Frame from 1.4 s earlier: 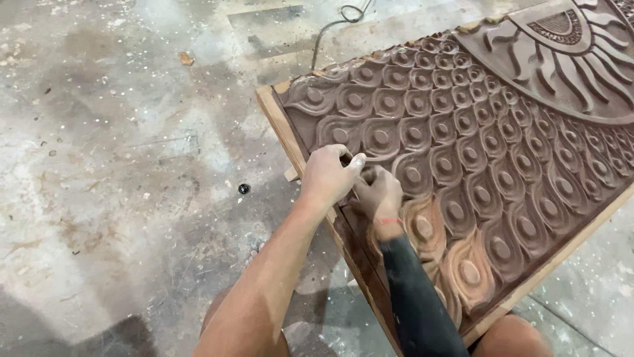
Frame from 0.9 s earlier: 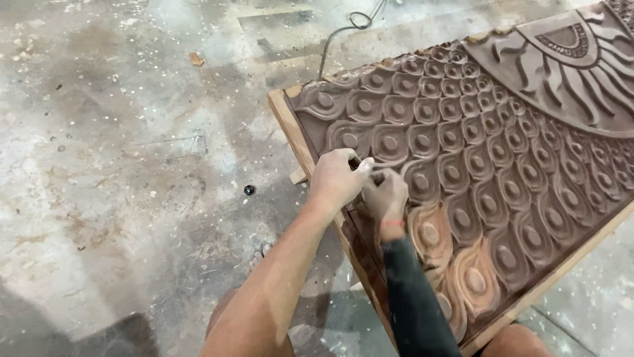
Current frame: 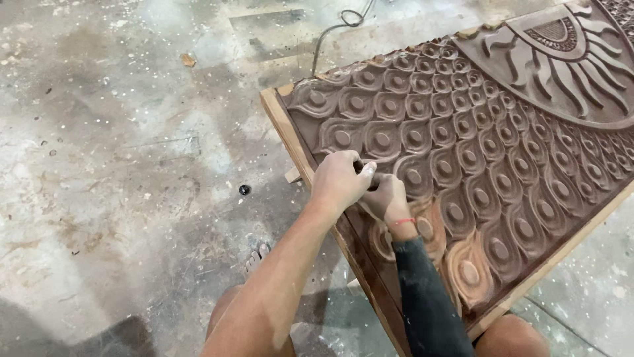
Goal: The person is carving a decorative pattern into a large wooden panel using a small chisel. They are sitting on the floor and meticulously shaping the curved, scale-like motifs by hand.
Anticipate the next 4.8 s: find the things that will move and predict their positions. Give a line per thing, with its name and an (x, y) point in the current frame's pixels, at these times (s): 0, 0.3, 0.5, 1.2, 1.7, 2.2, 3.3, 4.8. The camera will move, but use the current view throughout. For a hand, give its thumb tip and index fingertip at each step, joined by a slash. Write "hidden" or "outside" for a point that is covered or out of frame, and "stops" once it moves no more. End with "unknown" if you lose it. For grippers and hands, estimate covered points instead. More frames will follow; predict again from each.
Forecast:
small dark piece of sandpaper: (373, 183) (374, 183) (375, 177) hidden hidden hidden hidden (393, 156)
right hand: (353, 187)/(361, 176) (356, 186)/(366, 174) (361, 183)/(365, 170) (371, 161)/(377, 163) (373, 160)/(376, 160) (379, 163)/(383, 164) (359, 167)/(361, 164) (391, 157)/(391, 151)

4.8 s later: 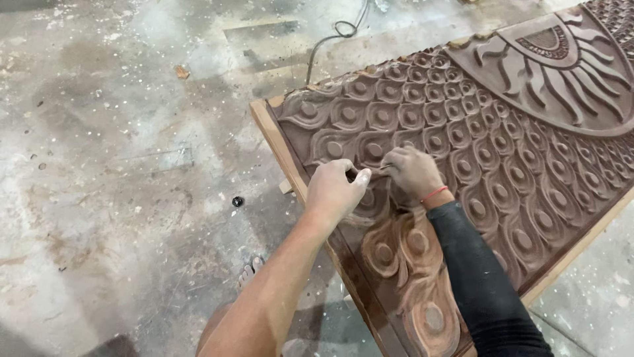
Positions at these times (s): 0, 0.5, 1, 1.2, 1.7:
small dark piece of sandpaper: (386, 169) (390, 169) (400, 194) stops
right hand: (384, 170)/(385, 164) (391, 170)/(391, 166) (396, 176)/(399, 171) (393, 185)/(388, 180) (397, 187)/(384, 183)

